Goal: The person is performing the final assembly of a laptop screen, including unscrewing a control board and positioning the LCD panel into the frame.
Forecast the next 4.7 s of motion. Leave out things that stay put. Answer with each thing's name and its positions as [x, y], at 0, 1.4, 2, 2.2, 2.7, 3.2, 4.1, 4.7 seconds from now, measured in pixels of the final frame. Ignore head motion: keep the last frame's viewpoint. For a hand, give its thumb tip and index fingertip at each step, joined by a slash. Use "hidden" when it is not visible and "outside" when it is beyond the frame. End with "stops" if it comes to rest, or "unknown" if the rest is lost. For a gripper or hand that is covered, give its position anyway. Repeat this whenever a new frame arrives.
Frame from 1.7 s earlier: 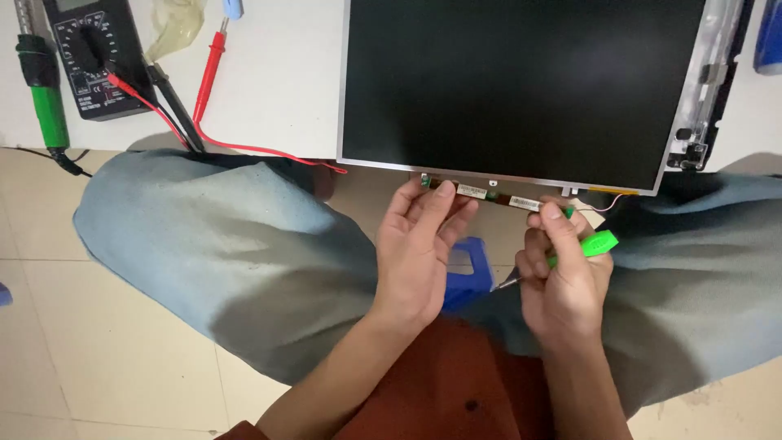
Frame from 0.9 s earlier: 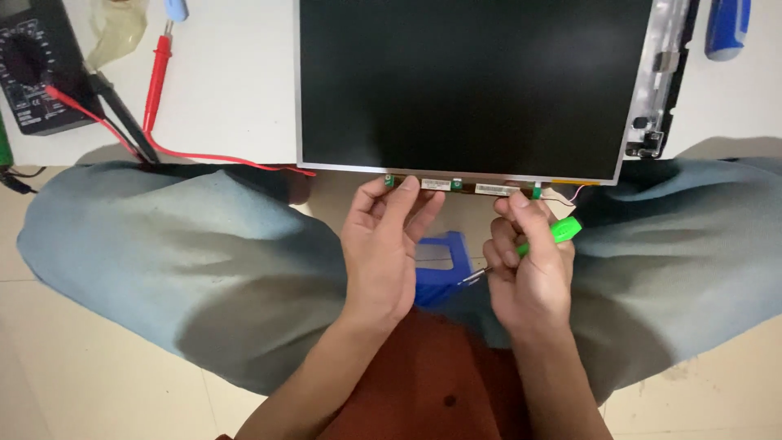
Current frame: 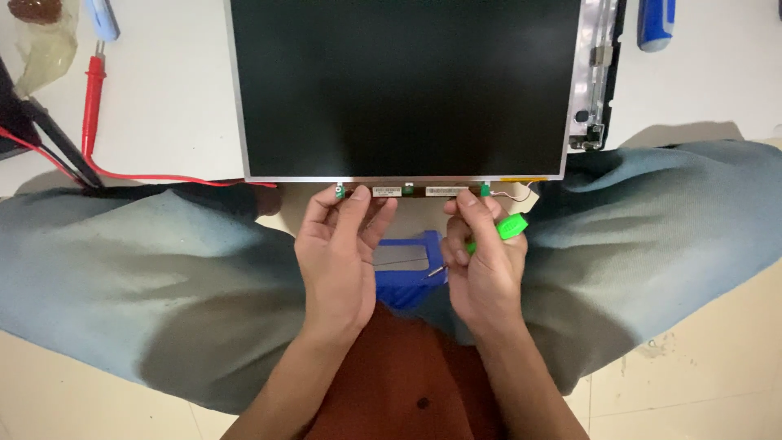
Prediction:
green-handled screwdriver: [478, 246] [475, 242] [472, 242] [472, 241] [472, 242] [472, 245] outside outside
narrow circuit board with barcode labels: [413, 191] [414, 189] [413, 190] [413, 190] [414, 189] [415, 191] [399, 188] [384, 188]

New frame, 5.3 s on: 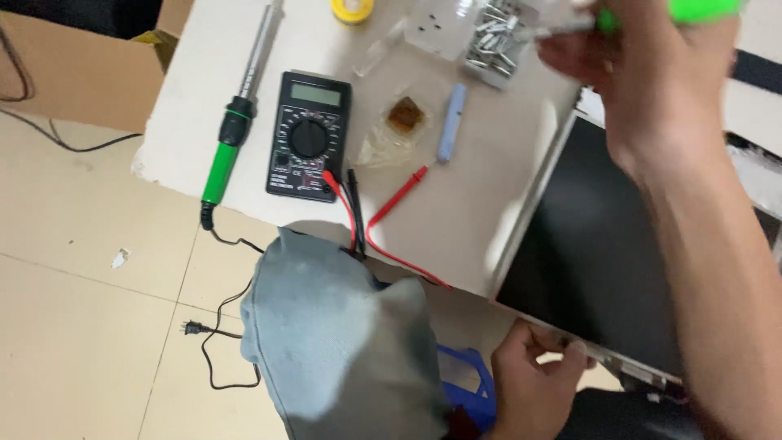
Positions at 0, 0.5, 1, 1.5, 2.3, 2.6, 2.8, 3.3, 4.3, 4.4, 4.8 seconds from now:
green-handled screwdriver: [611, 20] [751, 393] [729, 374] [725, 369] [729, 377] [736, 394] [743, 421] outside outside outside outside
narrow circuit board with barcode labels: [613, 364] [614, 359] [624, 356] [624, 357] [623, 357] [624, 358] [621, 358] [622, 360] outside outside outside
tiny screw: hidden hidden [630, 351] [622, 351] [625, 353] hidden hidden hidden outside outside outside
left hand: [580, 341]/[558, 351] [578, 342]/[563, 338] [591, 340]/[571, 332] [594, 342]/[575, 330] [591, 340]/[570, 332] [590, 342]/[571, 330] [587, 342]/[573, 329] [589, 346]/[585, 334] outside outside outside
right hand: outside [698, 347]/[716, 385] [688, 334]/[698, 364] [685, 335]/[694, 358] [685, 337]/[696, 366] [693, 349]/[700, 375] [708, 377]/[698, 394] [716, 405]/[707, 413] outside outside outside

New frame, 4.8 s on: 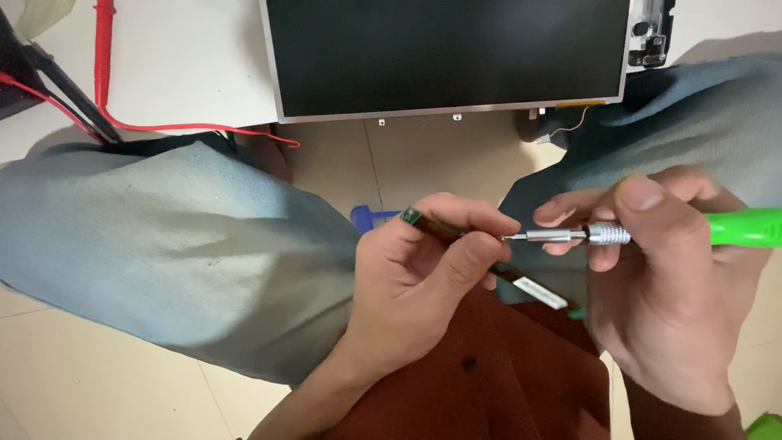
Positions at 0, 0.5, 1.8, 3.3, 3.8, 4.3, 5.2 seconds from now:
green-handled screwdriver: [678, 231] [688, 275] [663, 301] [666, 284] [642, 310] [657, 279] [664, 284]
narrow circuit board with barcode labels: [496, 265] [498, 290] [495, 284] [502, 281] stops
tiny screw: [506, 238] [497, 254] [487, 236] [482, 243] [474, 246] [478, 240] [485, 244]
left hand: [494, 240]/[507, 229] [466, 241]/[483, 234] [479, 241]/[495, 228] [475, 252]/[496, 237] [469, 249]/[487, 239] [477, 254]/[501, 229] [482, 247]/[496, 239]
right hand: [627, 184]/[632, 237] [653, 230]/[644, 260] [596, 267]/[602, 303] [613, 259]/[603, 251] [576, 306]/[583, 272] [606, 264]/[597, 247] [617, 276]/[607, 257]

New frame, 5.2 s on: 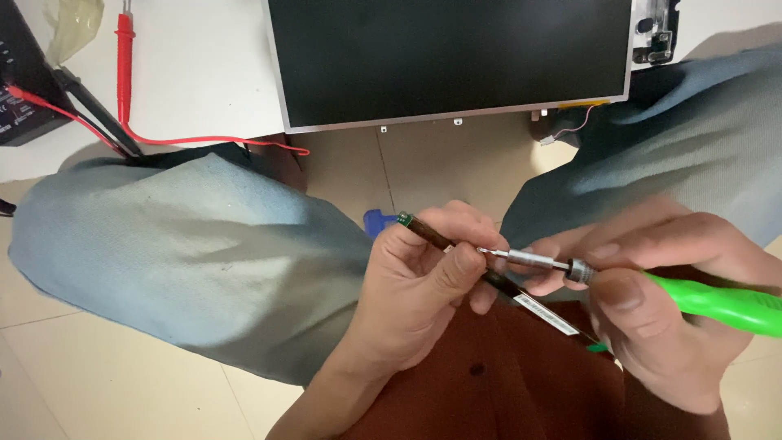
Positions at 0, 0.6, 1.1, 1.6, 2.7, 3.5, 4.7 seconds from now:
green-handled screwdriver: [660, 288] [664, 290] [741, 222] [736, 185] [717, 177] [708, 175] [564, 101]
narrow circuit board with barcode labels: [501, 284] [499, 278] [445, 196] [467, 150] [469, 123] [467, 123] [456, 121]
tiny screw: [481, 249] [486, 252] [605, 180] [613, 154] [597, 149] [589, 148] [454, 114]
left hand: [478, 253]/[492, 244] [476, 258]/[501, 233] [396, 177]/[437, 164] [431, 150]/[442, 131] [446, 128]/[444, 115] [444, 126]/[443, 118] [439, 122]/[442, 116]
right hand: [612, 281]/[604, 261] [616, 278]/[619, 270] [742, 206]/[702, 212] [736, 168]/[711, 183] [712, 157]/[691, 181] [701, 156]/[683, 175] [505, 73]/[520, 103]

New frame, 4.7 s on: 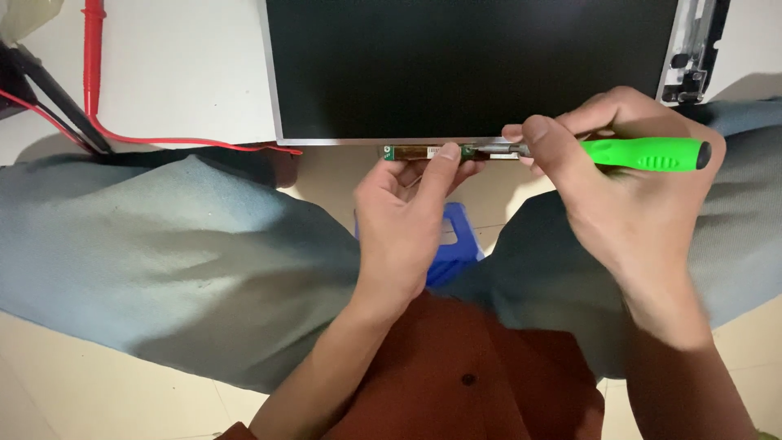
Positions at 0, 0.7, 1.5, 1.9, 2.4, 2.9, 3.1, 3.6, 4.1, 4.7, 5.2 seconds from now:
green-handled screwdriver: [593, 152] [508, 117] [487, 138] [529, 129] [501, 139] [511, 158] [521, 140] [524, 150] [522, 145] [515, 151] [513, 144]
tiny screw: [468, 148] hidden hidden hidden hidden [469, 194] [472, 192] [479, 187] [487, 198] [483, 194] hidden
left hand: [450, 153]/[453, 142] [447, 150]/[450, 144] [451, 154]/[453, 150] [450, 156]/[451, 149] [449, 154]/[450, 152] [450, 154]/[453, 152] [450, 153]/[451, 152] [452, 152]/[452, 152] [450, 151]/[448, 148] [453, 151]/[450, 150] [454, 148]/[456, 170]
right hand: [530, 111]/[543, 146] [448, 136]/[518, 52] [492, 138]/[479, 94] [485, 123]/[526, 99] [501, 141]/[504, 79] [538, 146]/[504, 84] [493, 110]/[502, 93] [515, 137]/[533, 99] [532, 139]/[515, 99] [540, 110]/[508, 121] [512, 154]/[516, 82]

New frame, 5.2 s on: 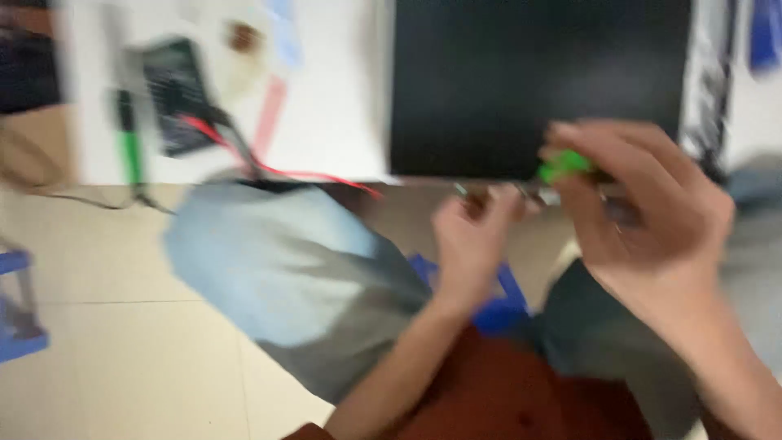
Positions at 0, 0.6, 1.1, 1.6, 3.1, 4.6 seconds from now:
green-handled screwdriver: [560, 167] [584, 166] [676, 149] [693, 158] [687, 240] [626, 202]
tiny screw: hidden hidden hidden hidden [535, 243] [504, 204]
left hand: [510, 189]/[512, 205] [298, 61]/[314, 60] outside outside [520, 243]/[528, 238] [439, 207]/[445, 213]
right hand: [559, 174]/[561, 132] [607, 178]/[604, 138] [722, 139]/[772, 92] [748, 150]/outside [768, 241]/outside [680, 210]/[720, 181]

